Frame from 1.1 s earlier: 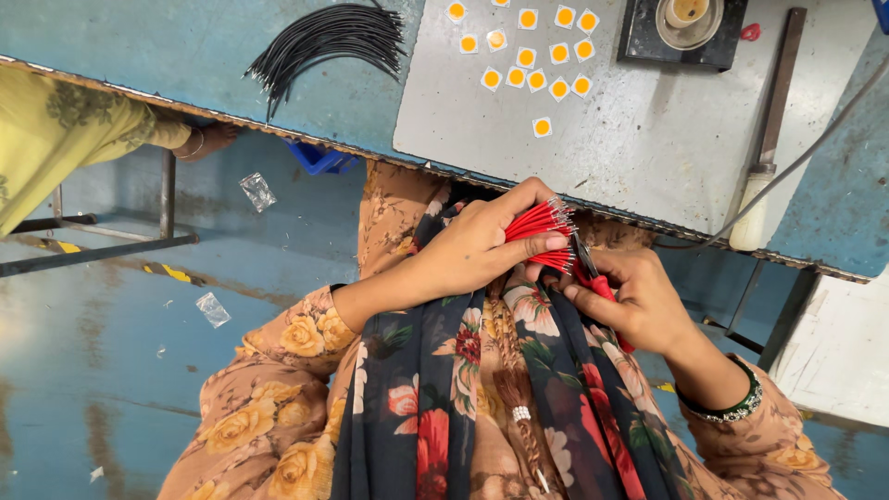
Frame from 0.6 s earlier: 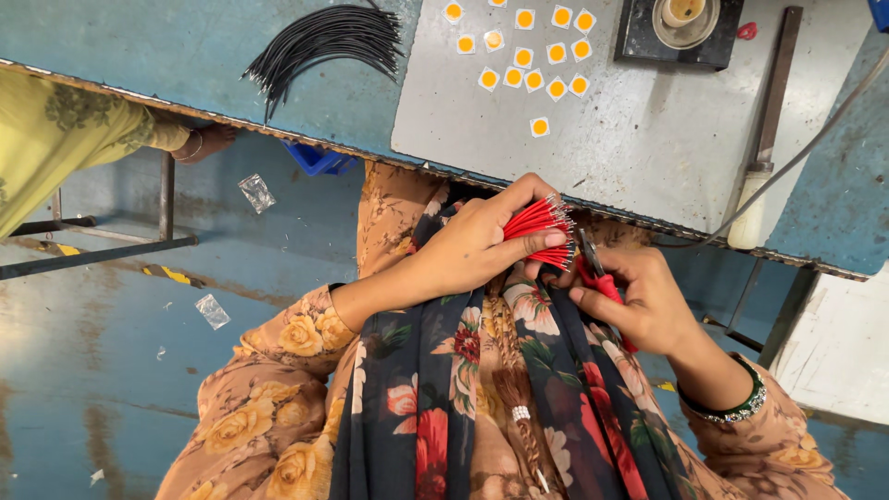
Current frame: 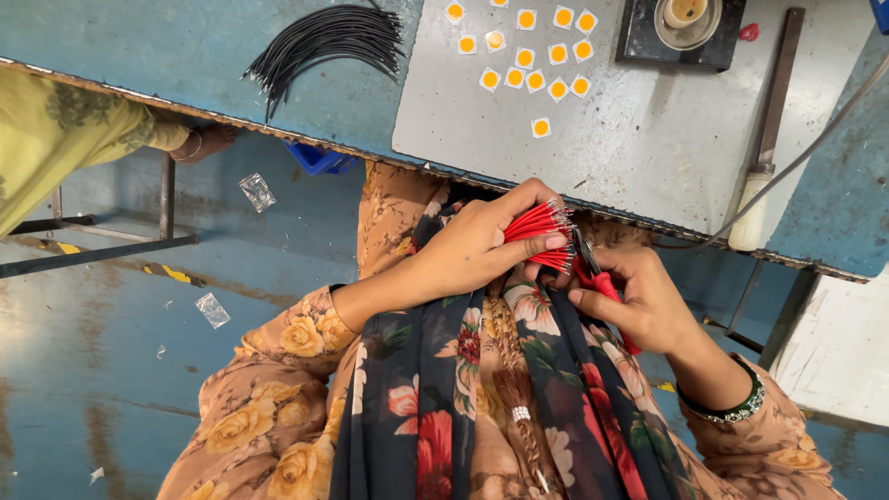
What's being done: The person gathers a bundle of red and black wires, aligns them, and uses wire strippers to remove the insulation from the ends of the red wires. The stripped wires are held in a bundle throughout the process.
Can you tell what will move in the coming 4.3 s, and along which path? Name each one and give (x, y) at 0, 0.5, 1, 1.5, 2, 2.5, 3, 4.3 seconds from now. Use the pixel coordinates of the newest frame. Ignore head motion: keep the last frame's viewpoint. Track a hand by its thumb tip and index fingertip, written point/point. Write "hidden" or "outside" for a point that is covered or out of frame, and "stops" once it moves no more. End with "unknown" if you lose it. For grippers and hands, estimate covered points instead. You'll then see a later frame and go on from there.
red-handled wire cutters: (597, 281) (594, 279) (595, 279) (595, 279) (596, 279) (597, 278) (596, 278) (652, 252)
left hand: (561, 241)/(555, 219) (544, 245)/(557, 205) (547, 244)/(558, 209) (550, 242)/(555, 214) (551, 239)/(553, 217) (550, 240)/(554, 216) (549, 242)/(552, 215) (553, 225)/(543, 211)
right hand: (578, 296)/(572, 284) (577, 297)/(569, 287) (575, 297)/(565, 287) (575, 297)/(567, 288) (577, 296)/(567, 289) (576, 297)/(564, 289) (575, 297)/(565, 289) (611, 263)/(608, 226)

